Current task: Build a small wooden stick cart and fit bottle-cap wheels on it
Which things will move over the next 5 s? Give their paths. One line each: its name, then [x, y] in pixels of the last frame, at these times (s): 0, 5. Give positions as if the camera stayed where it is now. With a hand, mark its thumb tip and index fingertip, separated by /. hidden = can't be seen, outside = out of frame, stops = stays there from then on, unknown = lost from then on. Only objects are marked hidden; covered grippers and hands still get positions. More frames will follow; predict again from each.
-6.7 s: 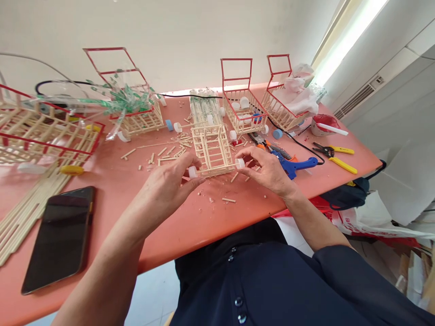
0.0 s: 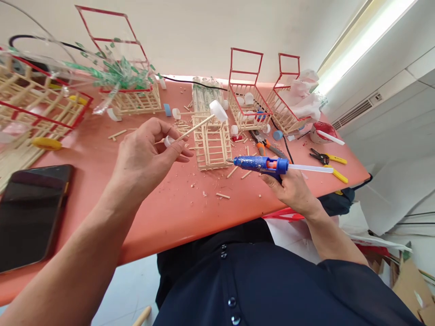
blue hot glue gun: [262, 166] [289, 155]
right hand: [260, 174]/[259, 173] [295, 162]/[292, 143]

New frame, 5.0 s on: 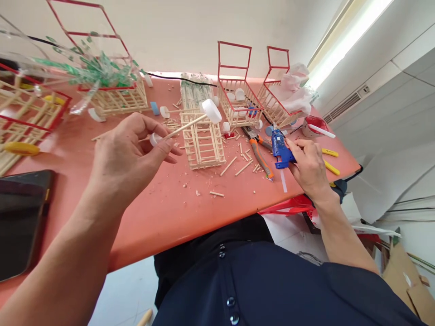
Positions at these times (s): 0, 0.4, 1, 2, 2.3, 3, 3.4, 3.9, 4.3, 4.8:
stick axle with two white bottle-cap wheels: [185, 127] [195, 138] [207, 152] [207, 159] stops
left hand: [171, 138]/[162, 138] [179, 146]/[172, 146] [182, 153]/[183, 156] [184, 167]/[182, 159] [184, 166]/[181, 158] [183, 168]/[182, 161] [183, 169]/[184, 162] [188, 164]/[188, 161] [187, 159]/[188, 165] [189, 160]/[192, 158]
right hand: [288, 157]/[284, 137] [285, 161]/[281, 144] [226, 159]/[225, 141] [225, 162]/[227, 151] [224, 163]/[226, 151] [223, 162]/[225, 151] [223, 161]/[225, 151] [223, 163]/[225, 151] [223, 163]/[225, 151] [223, 166]/[224, 147]

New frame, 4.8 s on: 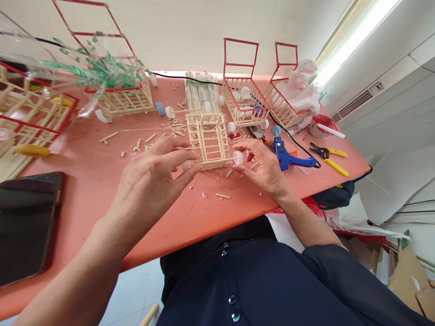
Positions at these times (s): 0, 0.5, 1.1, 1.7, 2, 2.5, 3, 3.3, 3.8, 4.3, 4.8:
left hand: [196, 162]/[198, 160] [197, 165]/[214, 166] [194, 168]/[213, 167] [199, 166]/[215, 168] [195, 168]/[211, 170] [197, 165]/[211, 170] [194, 167]/[207, 172] [191, 162]/[204, 168] [193, 166]/[203, 175] [184, 153]/[197, 152] [183, 146]/[182, 145]
right hand: [230, 168]/[231, 149] [225, 175]/[215, 161] [222, 177]/[211, 162] [222, 177]/[212, 162] [223, 176]/[212, 162] [230, 173]/[221, 161] [231, 172]/[220, 161] [230, 174]/[218, 162] [226, 176]/[214, 164] [240, 168]/[229, 146] [255, 151]/[241, 132]

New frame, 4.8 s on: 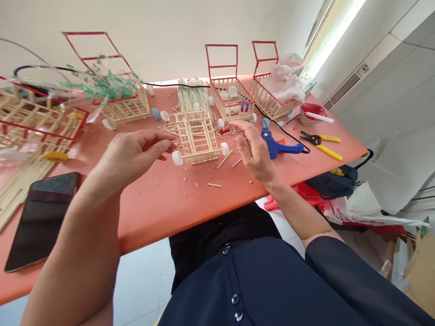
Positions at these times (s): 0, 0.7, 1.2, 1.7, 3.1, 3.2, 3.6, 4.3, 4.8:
left hand: [173, 141]/[175, 142] [179, 133]/[168, 116] [184, 143]/[173, 119] [193, 152]/[177, 123] [198, 153]/[174, 122] [198, 154]/[174, 123] [197, 154]/[173, 123] [202, 154]/[174, 122] [203, 155]/[175, 123]
right hand: [236, 137]/[225, 124] [228, 138]/[216, 131] [219, 141]/[210, 130] [212, 148]/[208, 132] [204, 154]/[207, 131] [204, 154]/[207, 131] [203, 154]/[209, 131] [200, 154]/[207, 132] [200, 156]/[208, 132]

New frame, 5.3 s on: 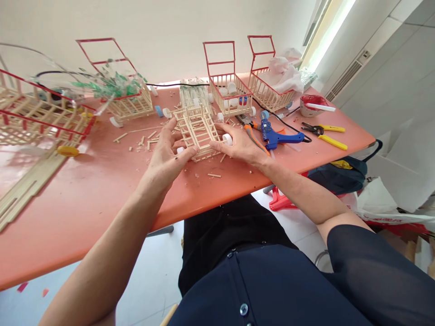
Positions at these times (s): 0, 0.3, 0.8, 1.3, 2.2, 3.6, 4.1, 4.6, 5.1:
left hand: [203, 145]/[176, 117] [201, 145]/[177, 116] [204, 145]/[175, 117] [203, 144]/[175, 116] [205, 146]/[176, 116] [196, 151]/[183, 116] [198, 148]/[181, 116] [200, 149]/[182, 115] [199, 148]/[186, 118]

